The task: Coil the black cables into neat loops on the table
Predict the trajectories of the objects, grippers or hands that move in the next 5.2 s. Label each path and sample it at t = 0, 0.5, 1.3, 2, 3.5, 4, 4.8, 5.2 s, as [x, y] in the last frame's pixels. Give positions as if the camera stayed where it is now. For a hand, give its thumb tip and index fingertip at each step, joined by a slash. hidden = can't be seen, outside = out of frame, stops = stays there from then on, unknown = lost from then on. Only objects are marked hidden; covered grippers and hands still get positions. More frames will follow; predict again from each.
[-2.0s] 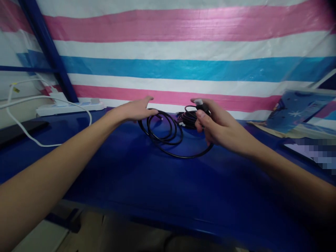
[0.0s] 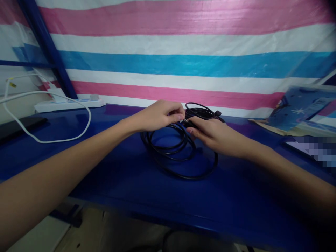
thick black HDMI cable: [177, 147] [177, 147] [178, 148] [178, 151] [175, 161] stops
left hand: [183, 117]/[182, 121] [171, 119]/[187, 119] [172, 122]/[182, 124] [186, 118]/[193, 118] [189, 125]/[195, 121] [187, 120]/[190, 115] stops
right hand: [187, 129]/[193, 133] [187, 126]/[191, 134] [186, 127]/[191, 136] [185, 133]/[186, 140] [190, 140]/[188, 144] [189, 136]/[191, 142] [187, 130]/[190, 137] [187, 131]/[191, 138]

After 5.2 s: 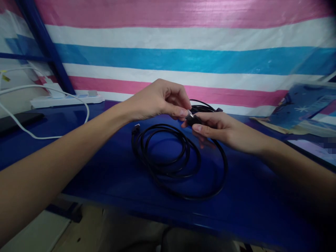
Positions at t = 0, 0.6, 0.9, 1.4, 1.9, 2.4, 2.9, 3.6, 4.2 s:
left hand: [188, 116]/[189, 111] [188, 120]/[189, 116] [184, 117]/[188, 115] [180, 123]/[183, 120] [178, 128]/[182, 127] [178, 129]/[184, 129] [178, 132]/[182, 132] [184, 126]/[183, 124] [181, 123]/[178, 111]
right hand: [189, 127]/[192, 134] [189, 130]/[194, 136] [189, 131]/[192, 137] [186, 133]/[188, 138] [186, 137]/[187, 141] [186, 138]/[191, 143] [185, 140]/[189, 145] [196, 132]/[187, 128] [184, 125]/[193, 137]

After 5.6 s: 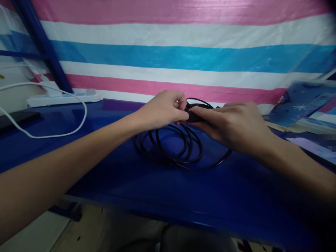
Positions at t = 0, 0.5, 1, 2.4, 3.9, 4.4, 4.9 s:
left hand: [182, 118]/[181, 112] [185, 116]/[188, 113] [180, 119]/[183, 115] [184, 121]/[181, 120] [192, 131]/[178, 135] [179, 112]/[186, 110] [165, 117]/[174, 117]
right hand: [191, 122]/[194, 119] [192, 123]/[187, 115] [192, 124]/[189, 119] [196, 131]/[187, 121] [201, 120]/[193, 111] [197, 119]/[189, 110] [195, 127]/[184, 117]

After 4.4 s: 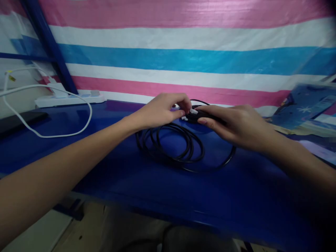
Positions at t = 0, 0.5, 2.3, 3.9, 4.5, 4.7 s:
thick black HDMI cable: [180, 143] [177, 147] [163, 122] [173, 135] [157, 126] [156, 126]
left hand: [182, 114]/[189, 112] [168, 119]/[177, 119] [131, 108]/[133, 106] [167, 130]/[176, 133] [129, 105]/[120, 110] [130, 108]/[133, 100]
right hand: [200, 122]/[192, 112] [197, 129]/[186, 119] [259, 86]/[256, 84] [216, 111]/[214, 112] [253, 96]/[252, 98] [252, 97]/[252, 97]

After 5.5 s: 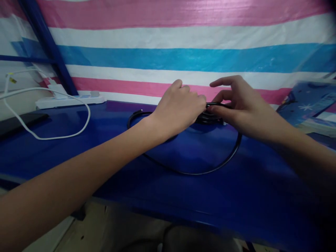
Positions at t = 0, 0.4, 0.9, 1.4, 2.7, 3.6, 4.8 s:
thick black HDMI cable: [181, 141] [187, 103] [193, 103] [179, 125] [186, 125] [188, 119] [202, 111]
left hand: [206, 108]/[198, 109] [179, 84]/[177, 99] [191, 86]/[174, 97] [193, 92]/[188, 92] [187, 108]/[184, 109] [187, 84]/[178, 97] [211, 84]/[191, 97]
right hand: [207, 111]/[207, 87] [185, 105]/[184, 101] [193, 111]/[191, 110] [190, 121]/[193, 135] [200, 113]/[203, 111] [212, 102]/[214, 105] [214, 93]/[211, 107]

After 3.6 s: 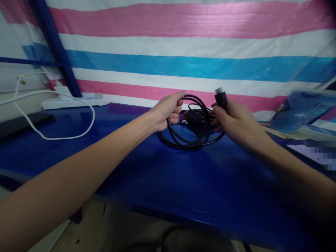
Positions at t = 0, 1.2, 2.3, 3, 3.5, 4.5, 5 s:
thick black HDMI cable: [189, 123] [203, 116] [206, 120] [209, 111] [211, 110] [212, 111] [203, 122]
left hand: [189, 90]/[180, 102] [212, 92]/[193, 103] [216, 108]/[191, 113] [222, 95]/[191, 103] [210, 89]/[195, 102] [222, 101]/[197, 114] [203, 125]/[177, 130]
right hand: [212, 107]/[214, 110] [214, 100]/[211, 113] unknown

